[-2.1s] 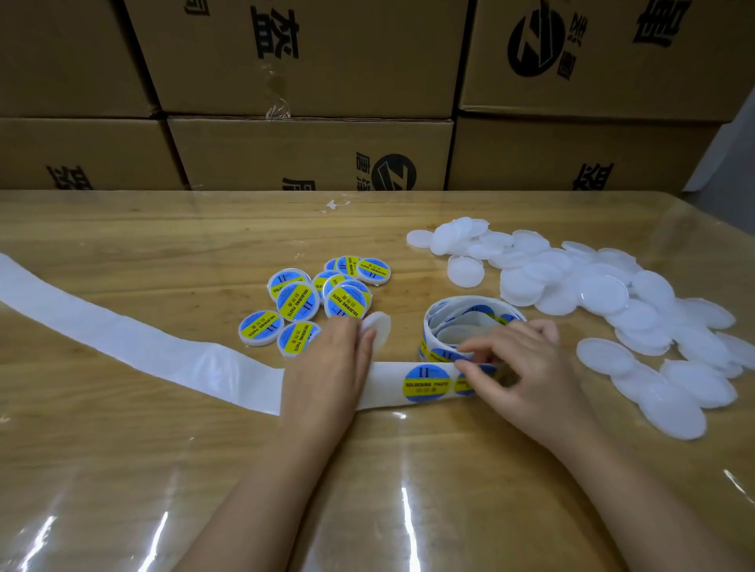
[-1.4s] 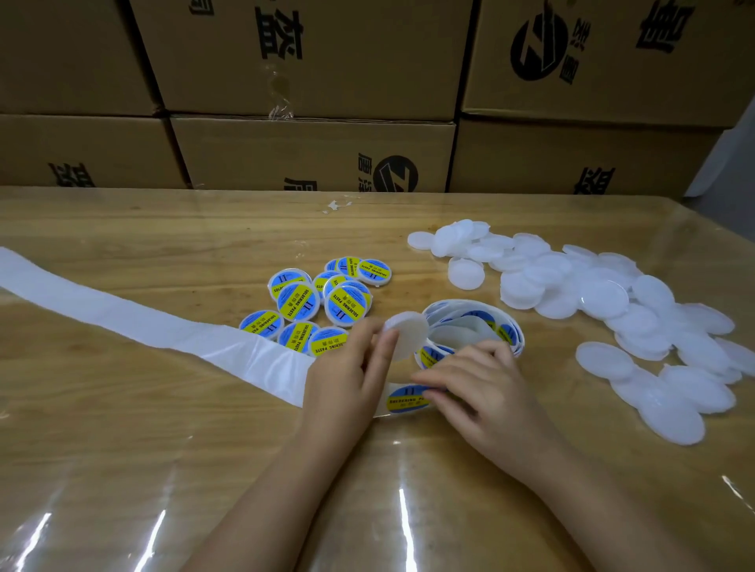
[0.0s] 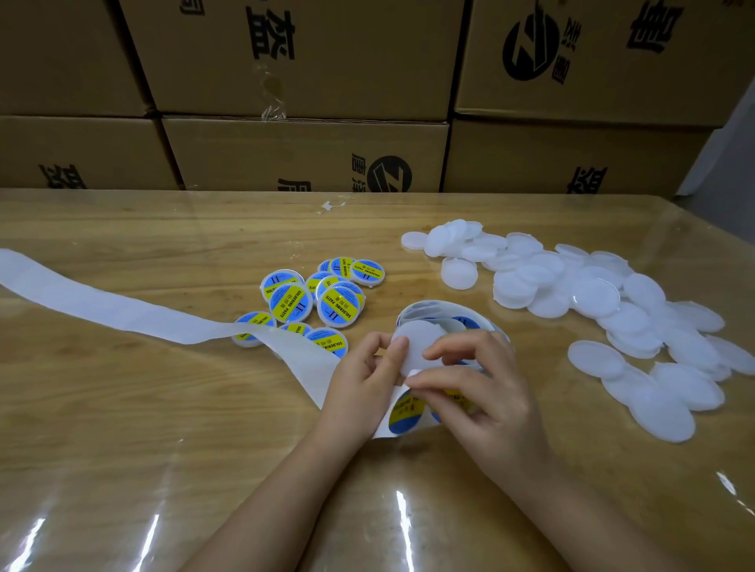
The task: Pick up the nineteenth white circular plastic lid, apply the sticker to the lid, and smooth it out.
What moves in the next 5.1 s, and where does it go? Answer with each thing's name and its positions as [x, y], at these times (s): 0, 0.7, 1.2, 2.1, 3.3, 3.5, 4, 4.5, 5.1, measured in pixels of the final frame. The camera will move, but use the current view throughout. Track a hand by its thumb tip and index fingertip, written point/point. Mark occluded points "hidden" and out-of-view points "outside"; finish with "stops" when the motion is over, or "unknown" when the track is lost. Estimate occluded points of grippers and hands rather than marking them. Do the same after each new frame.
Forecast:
white round plastic lid: [418, 347] [424, 331] [433, 339] [439, 344] [416, 332] [426, 339] [428, 358] [398, 333] [415, 367]
left hand: [403, 337]/[408, 360] [408, 345]/[421, 344] [418, 351]/[429, 348] [425, 359]/[435, 360] [392, 335]/[410, 353] [398, 337]/[419, 359] [407, 337]/[424, 369] [369, 323]/[386, 334] [395, 336]/[393, 369]
right hand: [418, 373]/[409, 372] [465, 331]/[465, 327] [455, 337]/[457, 328] [451, 339]/[453, 333] [437, 355]/[402, 351] [431, 356]/[399, 343] [440, 343]/[418, 326] [443, 349]/[413, 345] [450, 342]/[422, 336]

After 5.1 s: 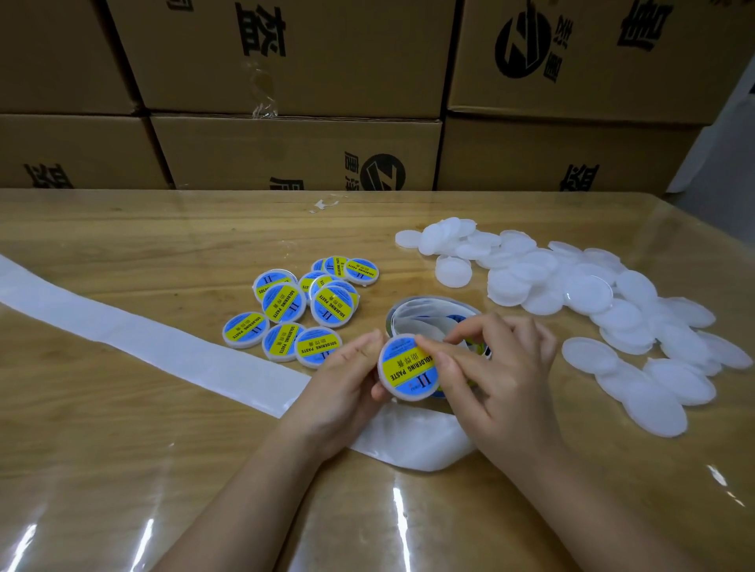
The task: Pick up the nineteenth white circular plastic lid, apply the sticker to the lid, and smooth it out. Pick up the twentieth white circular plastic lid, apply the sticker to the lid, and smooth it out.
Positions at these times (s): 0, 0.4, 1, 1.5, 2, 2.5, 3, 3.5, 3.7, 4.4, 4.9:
white round plastic lid: [409, 367] [401, 344] [433, 358] [421, 356] [396, 343] [426, 346] [320, 318] [315, 323] [310, 315] [308, 323] [308, 323]
white round plastic lid: [589, 355] [589, 355] [589, 355] [589, 355] [589, 355] [589, 355] [589, 355] [527, 361] [504, 364] [431, 371] [430, 377]
left hand: [389, 335]/[387, 368] [374, 327]/[387, 351] [406, 345]/[414, 376] [397, 339]/[403, 372] [369, 325]/[379, 346] [406, 347]/[410, 343] [304, 314]/[302, 305] [340, 355]/[335, 339] [351, 347]/[327, 308] [450, 380]/[444, 353] [435, 375]/[411, 381]
right hand: [444, 341]/[416, 335] [449, 341]/[424, 341] [421, 358]/[393, 341] [418, 361]/[390, 342] [444, 342]/[416, 331] [446, 339]/[439, 316] [534, 299]/[517, 288] [557, 351]/[564, 325] [554, 345]/[558, 317] [443, 365]/[435, 370] [488, 332]/[470, 345]

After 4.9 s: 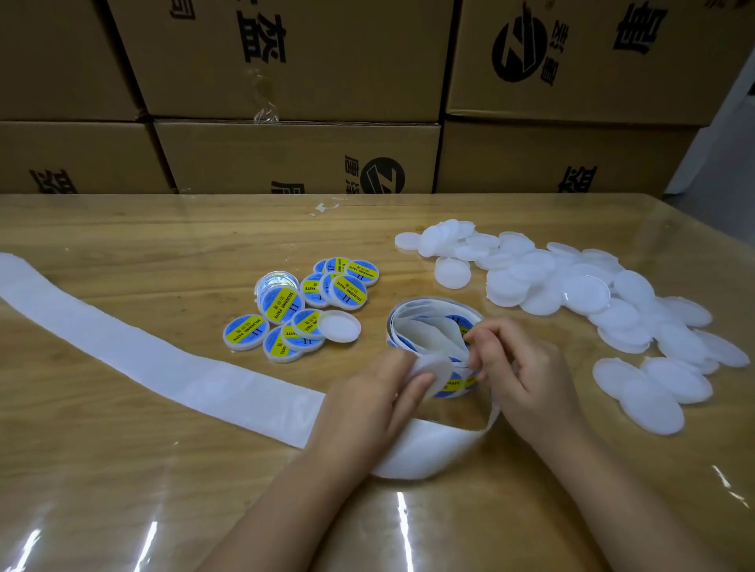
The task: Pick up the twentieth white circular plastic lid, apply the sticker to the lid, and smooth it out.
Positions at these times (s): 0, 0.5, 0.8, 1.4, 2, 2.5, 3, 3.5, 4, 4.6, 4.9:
white round plastic lid: [428, 375] [353, 331] [397, 359] [387, 359] [398, 371] [414, 359] [411, 357] [407, 360] [413, 343] [419, 349] [421, 352]
roll of blue and yellow stickers: [438, 344] [434, 342] [435, 341] [425, 341] [427, 341] [426, 340] [426, 339] [423, 354] stops
left hand: [433, 374]/[410, 379] [357, 329]/[331, 358] [401, 343]/[370, 372] [386, 323]/[382, 367] [396, 348]/[387, 386] [408, 350]/[412, 383] [408, 351]/[407, 392] [394, 345]/[409, 374] [412, 367]/[426, 374] [419, 372]/[427, 380] [419, 372]/[428, 382]
right hand: [484, 331]/[467, 344] [433, 375]/[438, 385] [405, 383]/[409, 393] [402, 388]/[400, 394] [396, 408]/[390, 396] [390, 395]/[375, 398] [394, 390]/[388, 400] [454, 339]/[450, 339] [451, 339]/[449, 334] [441, 337]/[446, 333] [443, 345]/[440, 341]

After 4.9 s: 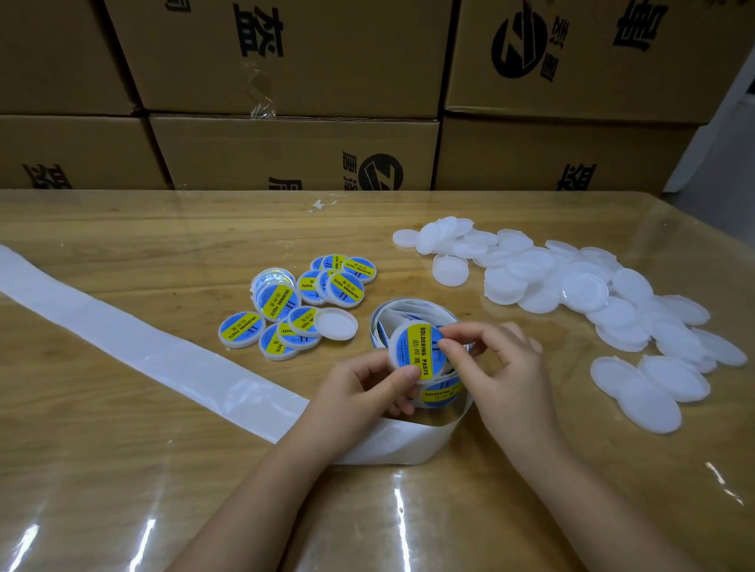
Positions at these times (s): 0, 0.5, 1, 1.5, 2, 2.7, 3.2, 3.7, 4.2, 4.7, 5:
white round plastic lid: [418, 350] [418, 351] [421, 351] [412, 346] [409, 358] [428, 381] [406, 355] [420, 349] [439, 369] [407, 350] [401, 364]
left hand: [416, 371]/[425, 380] [418, 373]/[428, 377] [420, 376]/[426, 382] [414, 359]/[422, 370] [399, 335]/[414, 371] [416, 353]/[413, 385] [402, 336]/[396, 312] [411, 350]/[411, 319] [431, 366]/[443, 327] [397, 342]/[405, 317] [412, 353]/[395, 337]
right hand: [440, 343]/[437, 339] [437, 339]/[441, 337] [437, 343]/[437, 338] [437, 338]/[450, 313] [407, 374]/[414, 324] [425, 346]/[451, 349] [413, 361]/[419, 325] [435, 342]/[438, 330] [436, 343]/[458, 349] [415, 354]/[419, 333] [388, 379]/[405, 339]

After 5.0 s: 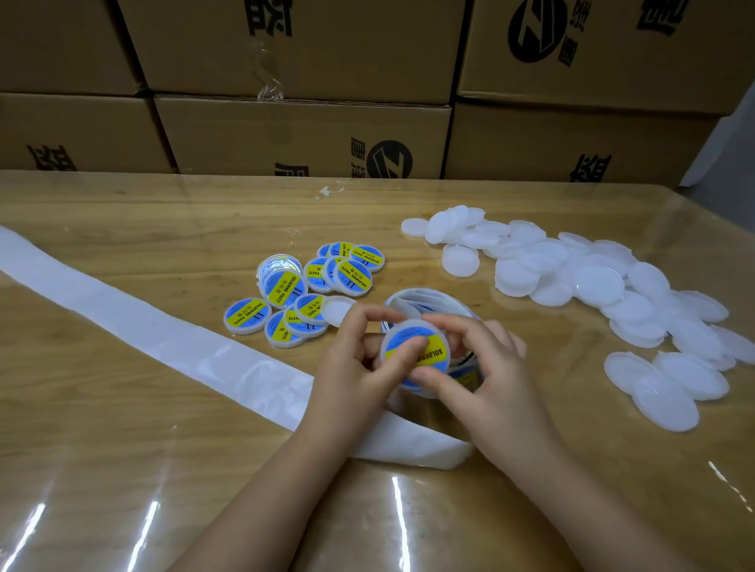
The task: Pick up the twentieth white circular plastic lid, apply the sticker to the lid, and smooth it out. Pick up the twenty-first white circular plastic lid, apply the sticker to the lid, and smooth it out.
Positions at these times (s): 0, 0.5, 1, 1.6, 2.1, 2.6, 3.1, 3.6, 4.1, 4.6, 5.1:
white round plastic lid: [415, 353] [413, 359] [359, 319] [304, 298] [313, 296] stops
white round plastic lid: [598, 285] [598, 285] [598, 285] [598, 285] [598, 285] [598, 285] [598, 285] [584, 289] [575, 296] [497, 304] [504, 333]
roll of blue and yellow stickers: [432, 340] [432, 340] [432, 340] [432, 340] [432, 340] [432, 340] [432, 340] [430, 342] [432, 340] [430, 331] [442, 323]
left hand: [425, 343]/[407, 326] [406, 329]/[401, 339] [341, 305]/[345, 304] [289, 323]/[302, 301] [320, 333]/[340, 310] [416, 363]/[419, 365] [415, 365]/[397, 385] [442, 404]/[412, 403] [400, 382]/[417, 377] [429, 385]/[407, 393] [391, 373]/[397, 358]
right hand: [399, 369]/[417, 328] [409, 378]/[411, 334] [491, 303]/[472, 298] [548, 303]/[526, 299] [566, 331]/[551, 315] [574, 315]/[575, 303] [551, 323]/[564, 293] [574, 308]/[579, 290] [590, 290]/[583, 276] [505, 300]/[505, 291] [497, 307]/[479, 295]

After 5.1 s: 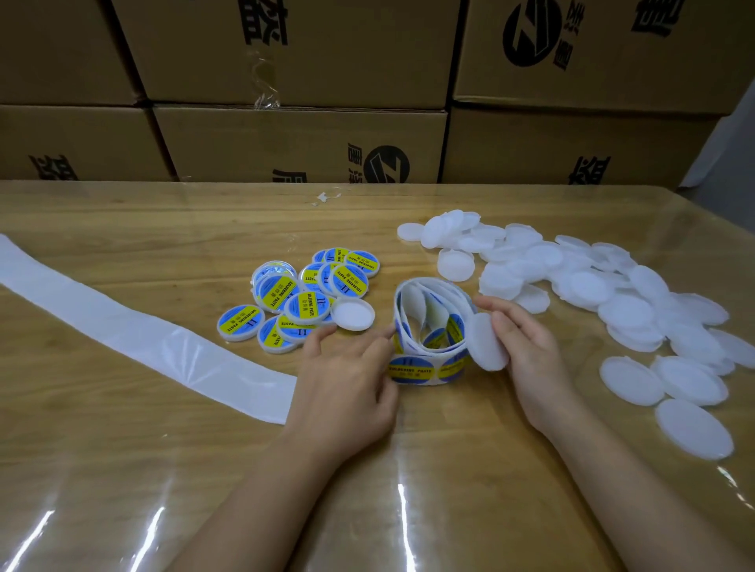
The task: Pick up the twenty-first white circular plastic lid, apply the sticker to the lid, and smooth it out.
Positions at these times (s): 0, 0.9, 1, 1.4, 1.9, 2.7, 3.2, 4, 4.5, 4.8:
white round plastic lid: [486, 341] [412, 360] [406, 364] [379, 348] [375, 343] [384, 330] [409, 349] [406, 351] [412, 333] [421, 341]
roll of blue and yellow stickers: [433, 329] [440, 324] [440, 323] [439, 322] [445, 328] [458, 328] [450, 329] [450, 329] [446, 339] [446, 339]
left hand: [382, 380]/[389, 364] [405, 353]/[397, 356] [404, 356]/[390, 359] [378, 341]/[367, 355] [374, 323]/[349, 341] [382, 329]/[364, 335] [409, 350]/[399, 354] [399, 344]/[388, 360] [402, 347]/[405, 358] [410, 354]/[416, 359]
right hand: [490, 313]/[471, 300] [423, 362]/[426, 339] [421, 366]/[421, 344] [436, 382]/[423, 333] [438, 367]/[442, 332] [421, 367]/[424, 380] [398, 384]/[386, 386] [436, 352]/[429, 357] [456, 325]/[462, 316] [448, 333]/[447, 329]

